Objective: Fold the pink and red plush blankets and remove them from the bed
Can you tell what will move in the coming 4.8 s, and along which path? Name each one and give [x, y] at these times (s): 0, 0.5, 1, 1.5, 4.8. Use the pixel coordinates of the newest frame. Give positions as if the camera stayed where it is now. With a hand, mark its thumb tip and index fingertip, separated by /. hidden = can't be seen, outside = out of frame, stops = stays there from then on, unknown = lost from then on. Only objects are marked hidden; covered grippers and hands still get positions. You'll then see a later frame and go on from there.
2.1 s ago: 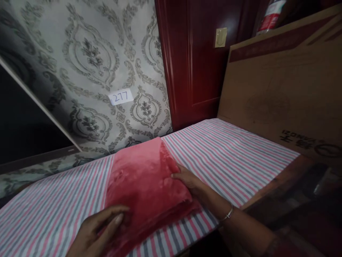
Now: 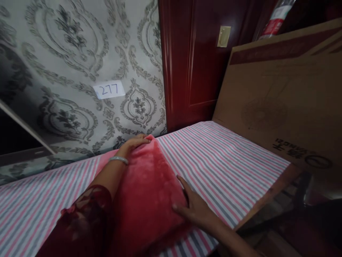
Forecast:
pink-red plush blanket: [142, 193] [126, 169] [126, 177] [137, 198] [127, 193]
right hand: [172, 206]/[176, 175] [177, 161]/[170, 150] [181, 179]/[166, 176] [193, 210]/[189, 192] [180, 203]/[183, 200]

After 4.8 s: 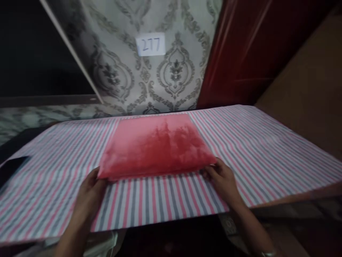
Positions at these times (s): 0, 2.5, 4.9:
right hand: [203, 165]/[205, 165] [212, 159]/[206, 157] [208, 158]/[205, 161]

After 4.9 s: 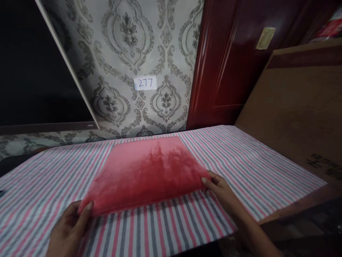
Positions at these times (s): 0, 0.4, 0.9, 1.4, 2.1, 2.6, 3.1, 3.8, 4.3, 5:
left hand: [98, 203]/[90, 209] [96, 189]/[92, 179] [146, 155]/[141, 146] [148, 157]/[143, 148] [135, 154]/[130, 148] [133, 152]/[129, 147] [135, 164]/[133, 153] [132, 185]/[134, 172] [106, 173]/[102, 171] [109, 174]/[105, 179]
right hand: [200, 179]/[199, 182] [201, 163]/[198, 156] [159, 152]/[160, 143] [161, 155]/[161, 146] [168, 149]/[168, 144] [169, 148]/[170, 142] [171, 155]/[170, 146] [181, 166]/[176, 162] [190, 159]/[190, 163] [185, 162]/[187, 160]

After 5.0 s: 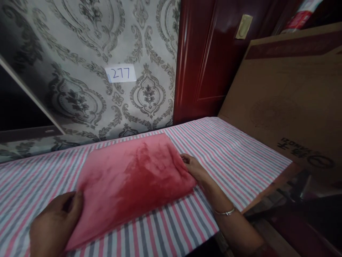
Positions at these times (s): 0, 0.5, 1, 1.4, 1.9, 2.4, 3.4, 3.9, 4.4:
left hand: [83, 192]/[79, 198] [74, 194]/[76, 198] [81, 192]/[79, 198] [70, 195]/[72, 201] [88, 197]/[84, 200] unknown
right hand: [174, 163]/[176, 159] [174, 166]/[178, 164] [175, 166]/[175, 163] [178, 162]/[180, 163] [179, 159]/[181, 160] [181, 176]/[176, 172] [192, 173]/[191, 175] [188, 164]/[186, 169] [169, 149]/[166, 144]

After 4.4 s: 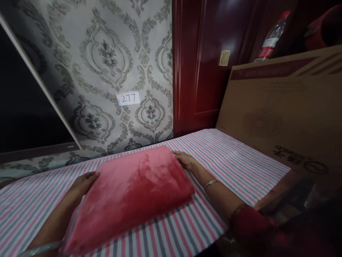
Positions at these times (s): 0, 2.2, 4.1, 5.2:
pink-red plush blanket: [135, 193] [136, 191] [137, 184] [137, 188]
right hand: [169, 159]/[167, 155] [174, 166]/[174, 167] [167, 139]/[166, 132] [185, 168]/[183, 165]

